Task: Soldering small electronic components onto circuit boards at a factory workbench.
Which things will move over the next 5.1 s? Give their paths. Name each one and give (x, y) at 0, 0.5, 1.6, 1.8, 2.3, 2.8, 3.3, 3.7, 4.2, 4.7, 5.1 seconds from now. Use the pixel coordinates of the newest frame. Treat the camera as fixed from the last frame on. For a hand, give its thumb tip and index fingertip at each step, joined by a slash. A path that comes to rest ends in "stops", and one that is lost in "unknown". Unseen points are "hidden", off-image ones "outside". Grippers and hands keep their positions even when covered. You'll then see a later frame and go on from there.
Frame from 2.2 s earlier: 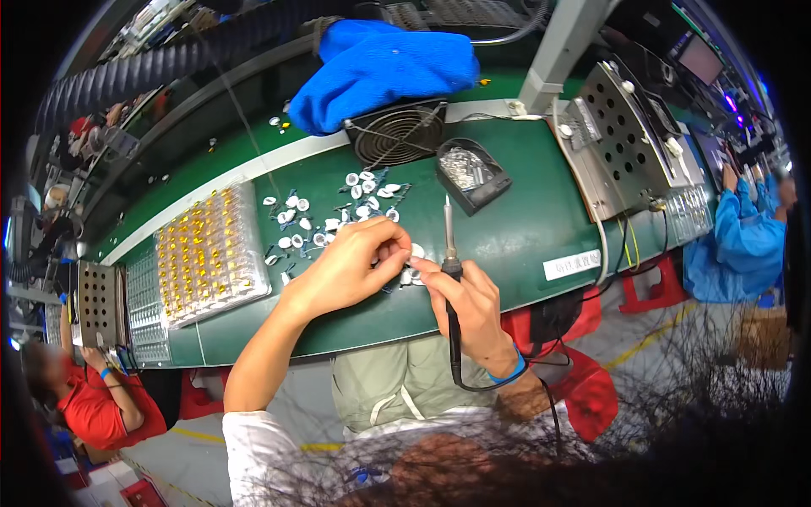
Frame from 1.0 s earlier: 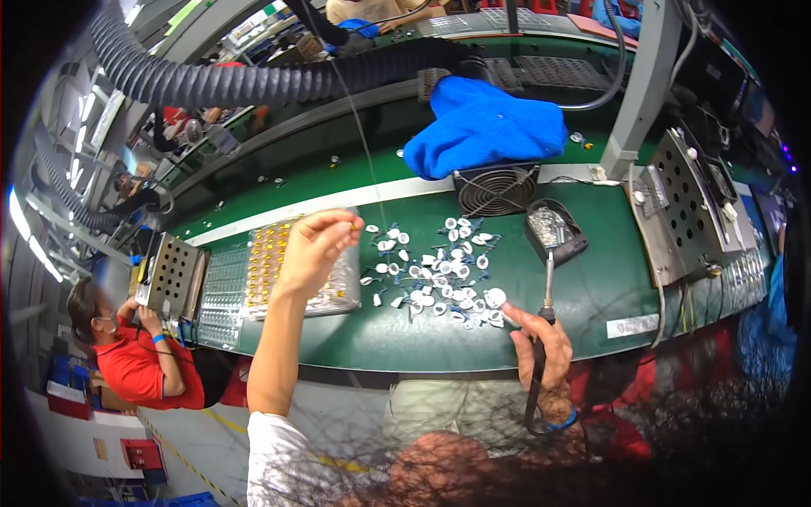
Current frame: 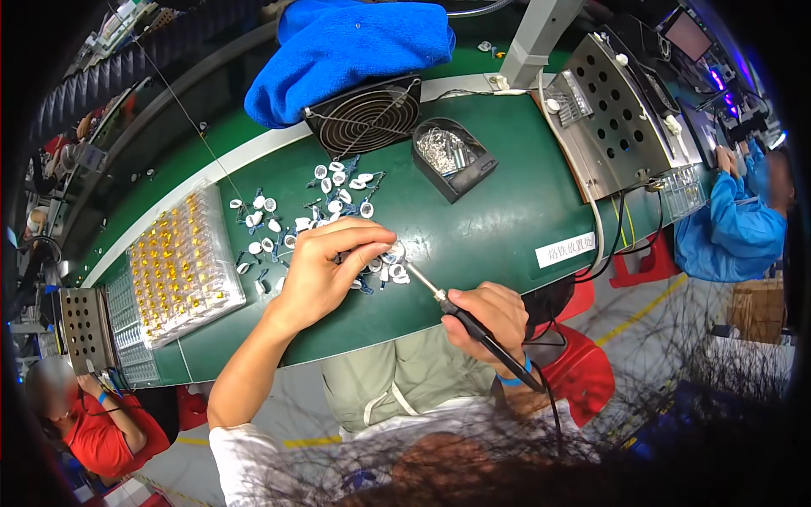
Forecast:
soldering iron: (459, 316) (452, 313) (473, 309) (465, 310) (459, 310) (457, 310) (456, 311) (461, 307) (477, 234) (482, 248) (484, 259)
white earbud shell with blue circuit board: (394, 253) (394, 253) (394, 254) (395, 252) (394, 252) (395, 253) (394, 252) (394, 251) (330, 254) (214, 116) (214, 116)
small gold component: hidden hidden hidden (383, 250) (382, 252) (385, 251) (385, 250) (384, 248) (294, 174) (228, 119) (228, 119)
white earbud shell with blue circuit board: hidden hidden hidden hidden hidden hidden hidden hidden (165, 150) (196, 137) (198, 145)
right hand: (442, 314)/(454, 289) (434, 315)/(447, 288) (462, 315)/(469, 289) (450, 316)/(460, 288) (440, 316)/(455, 286) (439, 317)/(452, 288) (439, 318)/(452, 289) (446, 316)/(461, 284) (461, 226)/(454, 187) (459, 253)/(467, 219) (463, 258)/(472, 228)

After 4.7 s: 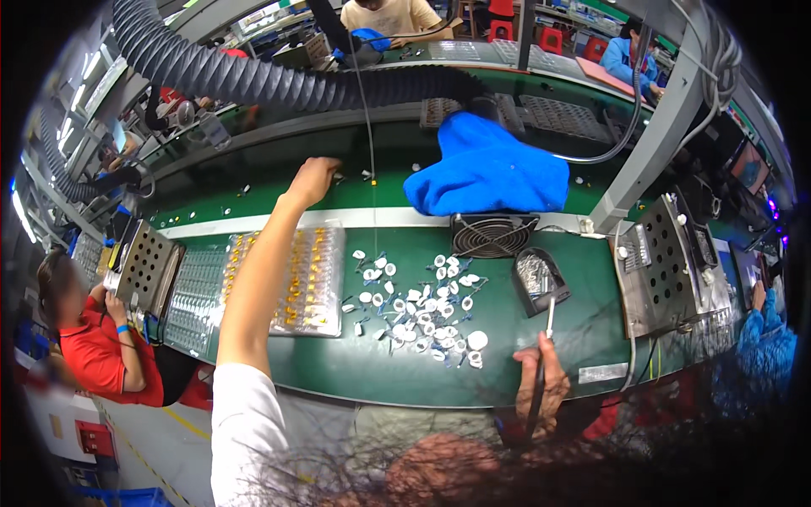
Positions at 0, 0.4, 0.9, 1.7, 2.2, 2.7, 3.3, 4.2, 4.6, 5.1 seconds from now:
soldering iron: (542, 357) (542, 366) (545, 367) (527, 368) (513, 367) (508, 363) (518, 361) (520, 396) (512, 398) (509, 398)
white earbud shell with blue circuit board: (337, 176) (341, 186) (352, 220) (419, 287) (476, 341) stops
left hand: (332, 171)/(339, 166) (328, 179)/(333, 173) (356, 224)/(363, 215) (445, 316)/(452, 295) (465, 341)/(473, 331) (353, 290)/(362, 282) (287, 247)/(292, 236) (469, 339)/(476, 331) stops
right hand: (523, 357)/(539, 332) (526, 361)/(541, 340) (526, 367)/(542, 342) (504, 368)/(513, 349) (491, 367)/(496, 357) (487, 365)/(484, 348) (491, 363)/(501, 351) (502, 396)/(524, 378) (495, 395)/(516, 379) (492, 398)/(513, 382)

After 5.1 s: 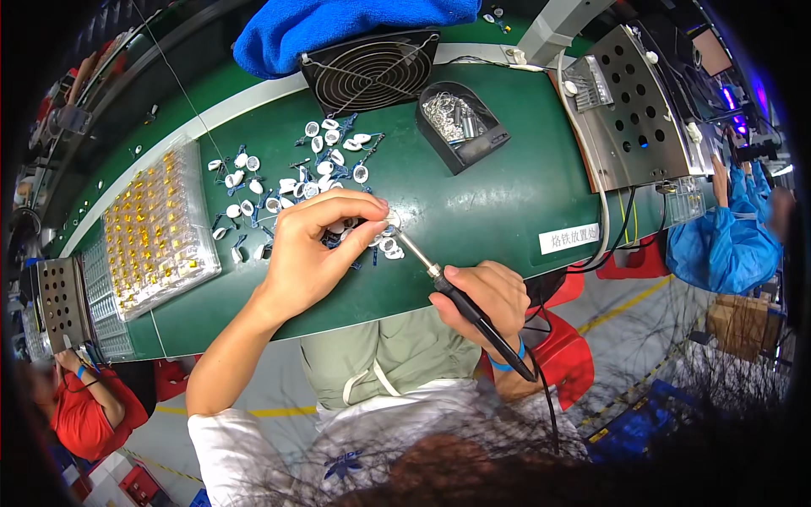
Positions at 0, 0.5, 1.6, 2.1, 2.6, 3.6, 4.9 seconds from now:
soldering iron: (451, 292) (463, 291) (451, 291) (455, 294) (496, 230) (468, 236) (437, 243)
white earbud shell with blue circuit board: (390, 224) (390, 224) (389, 222) (388, 222) (387, 222) (235, 73) hidden
white earbud shell with blue circuit board: hidden hidden hidden hidden hidden (177, 116) (394, 215)
right hand: (429, 295)/(450, 270) (437, 298)/(460, 272) (428, 298)/(449, 269) (431, 300)/(454, 272) (456, 242)/(486, 201) (438, 246)/(454, 212) (413, 248)/(402, 237)

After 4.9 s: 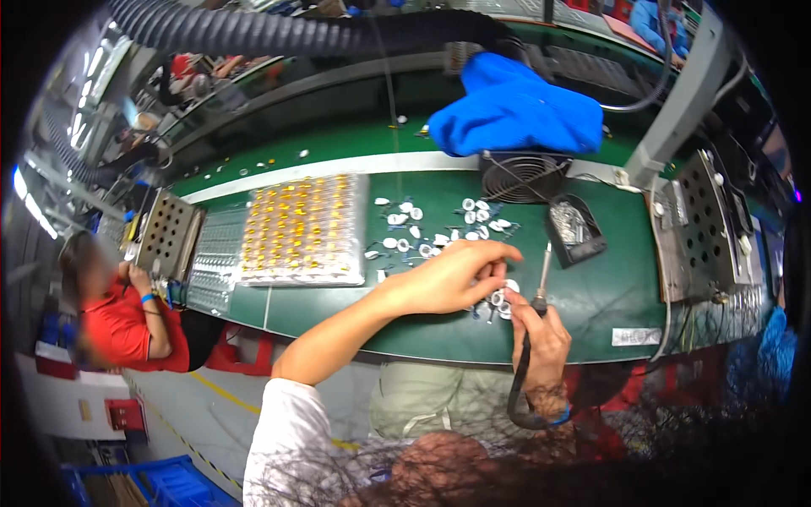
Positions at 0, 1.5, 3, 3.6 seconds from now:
soldering iron: (536, 316) (561, 342) (533, 354) (542, 354)
left hand: (501, 284)/(517, 260) (469, 248)/(479, 238) (488, 295)/(498, 284) (492, 291)/(502, 281)
right hand: (516, 317)/(513, 304) (534, 355)/(560, 320) (516, 355)/(537, 335) (527, 356)/(548, 338)

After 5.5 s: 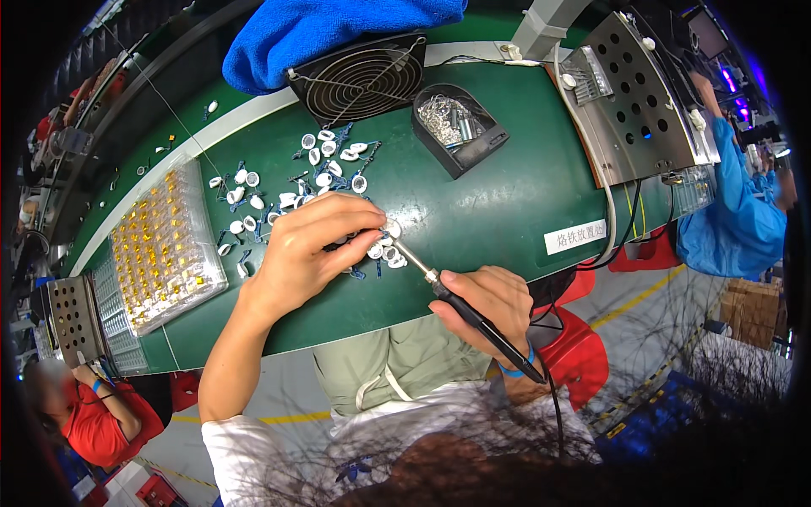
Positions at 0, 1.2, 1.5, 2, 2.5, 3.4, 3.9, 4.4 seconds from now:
soldering iron: (450, 298) (456, 298) (457, 294) (490, 224) (483, 233) (501, 247) (440, 251) (430, 251)
white earbud shell with blue circuit board: (390, 229) (391, 232) (389, 230) (202, 108) (202, 108) (202, 108) (202, 108) hidden
white earbud shell with blue circuit board: hidden hidden hidden hidden (203, 96) (286, 156) (384, 232) (390, 229)
left hand: (373, 236)/(377, 220) (374, 236)/(380, 220) (371, 233)/(377, 220) (235, 204)/(237, 193) (260, 89)/(262, 75) (182, 181)/(178, 173) (376, 246)/(374, 238) (263, 267)/(264, 255)
right hand: (430, 305)/(447, 274) (437, 308)/(450, 277) (440, 301)/(456, 266) (467, 232)/(480, 192) (463, 237)/(478, 202) (468, 251)/(471, 227) (415, 264)/(409, 243) (411, 261)/(397, 247)

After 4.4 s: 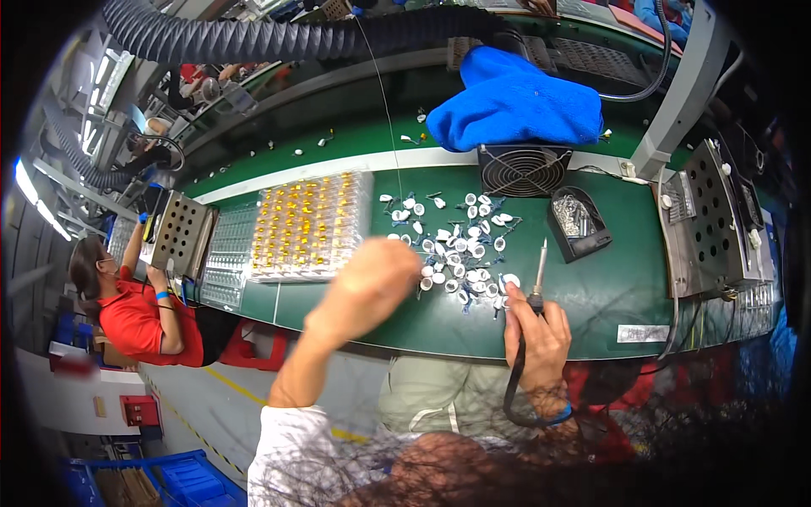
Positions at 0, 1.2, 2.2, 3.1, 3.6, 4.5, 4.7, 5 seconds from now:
soldering iron: (532, 311) (574, 335) (538, 352) stops
small gold component: hidden (483, 248) hidden hidden (499, 281) stops
left hand: (403, 275)/(412, 265) (473, 252)/(488, 241) (495, 285)/(500, 278) unknown
right hand: (515, 315)/(510, 299) (546, 331)/(559, 317) (521, 353)/(545, 333) stops

